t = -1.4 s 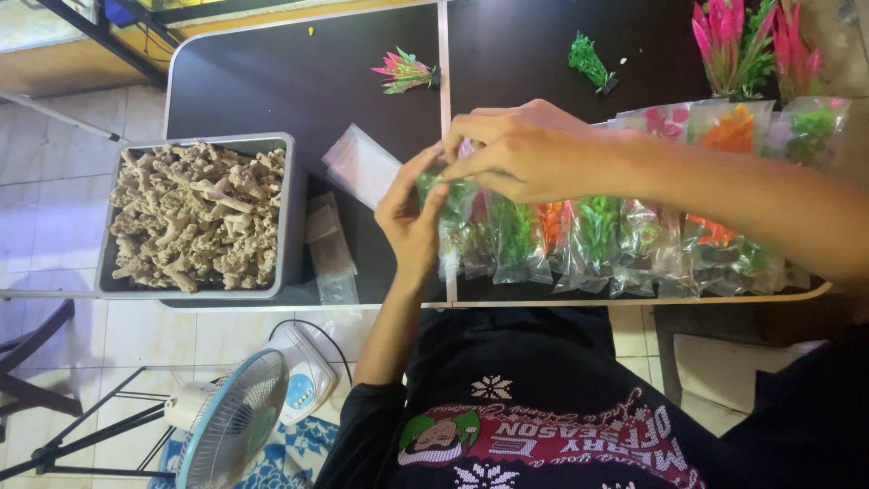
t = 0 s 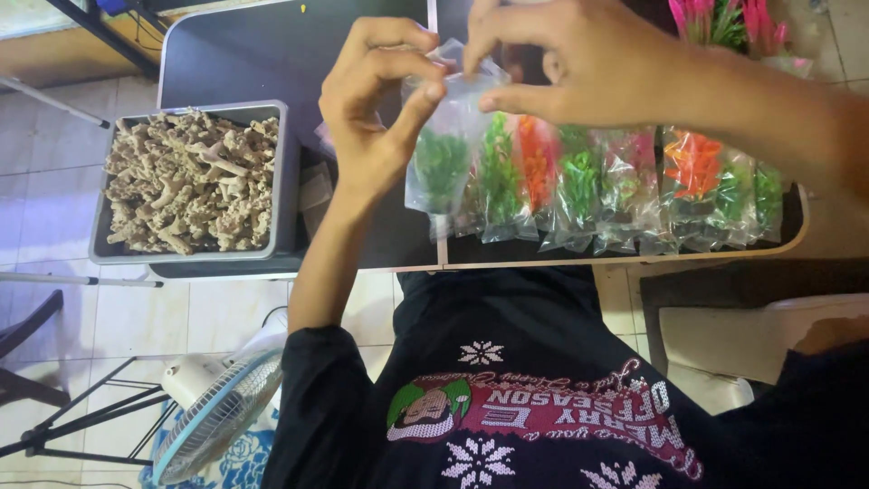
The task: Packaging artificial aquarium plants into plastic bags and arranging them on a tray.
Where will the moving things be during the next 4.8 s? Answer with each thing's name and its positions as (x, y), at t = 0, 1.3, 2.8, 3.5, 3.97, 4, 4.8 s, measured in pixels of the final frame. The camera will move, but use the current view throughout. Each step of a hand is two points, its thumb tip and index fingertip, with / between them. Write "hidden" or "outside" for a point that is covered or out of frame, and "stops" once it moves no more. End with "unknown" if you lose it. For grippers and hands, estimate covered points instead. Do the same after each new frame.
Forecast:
clear plastic bag with green artificial plant: (445, 143) (490, 133) (520, 111) (520, 116) (515, 140) stops
left hand: (442, 81)/(439, 75) (451, 60)/(427, 27) (485, 86)/(477, 61) (482, 83)/(469, 64) (485, 81)/(489, 77) (484, 80)/(489, 78) (505, 99)/(502, 84)
right hand: (481, 111)/(478, 90) (513, 43)/(527, 30) (571, 67)/(565, 76) (568, 76)/(592, 47) (550, 84)/(558, 70) (547, 89)/(557, 69) (523, 129)/(557, 42)

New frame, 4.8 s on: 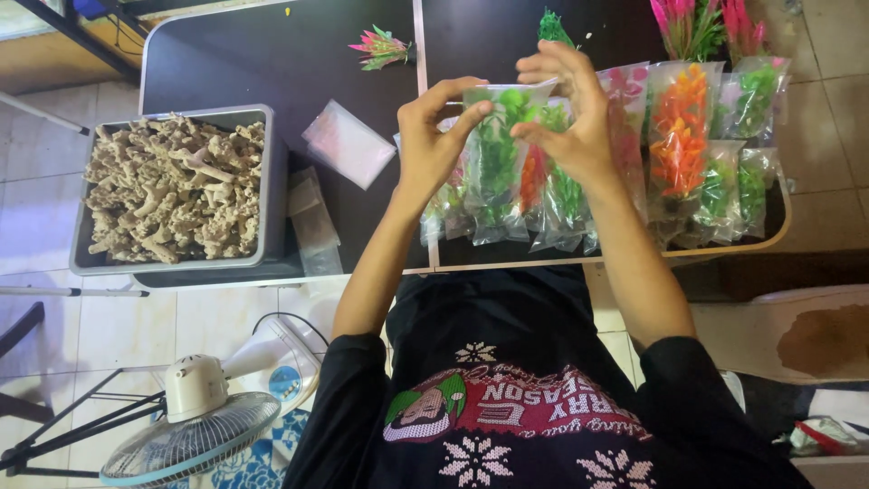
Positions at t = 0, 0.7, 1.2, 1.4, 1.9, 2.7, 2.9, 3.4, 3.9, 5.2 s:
clear plastic bag with green artificial plant: (501, 149) (508, 155) (508, 158) (506, 158) (474, 163) (490, 183) (490, 183) (488, 187) (483, 182) (549, 160)
left hand: (490, 104)/(487, 89) (431, 106)/(479, 94) (466, 175)/(510, 76) (478, 191)/(503, 69) (464, 192)/(457, 101) (481, 165)/(523, 145) (495, 163)/(527, 143) (519, 165)/(530, 141) (486, 212)/(497, 133) (537, 235)/(565, 200)
right hand: (509, 133)/(540, 47) (524, 119)/(555, 40) (540, 135)/(573, 51) (542, 129)/(567, 48) (484, 239)/(500, 161) (486, 266)/(498, 192) (488, 265)/(499, 193) (489, 265)/(496, 189) (497, 236)/(502, 162) (543, 102)/(536, 79)

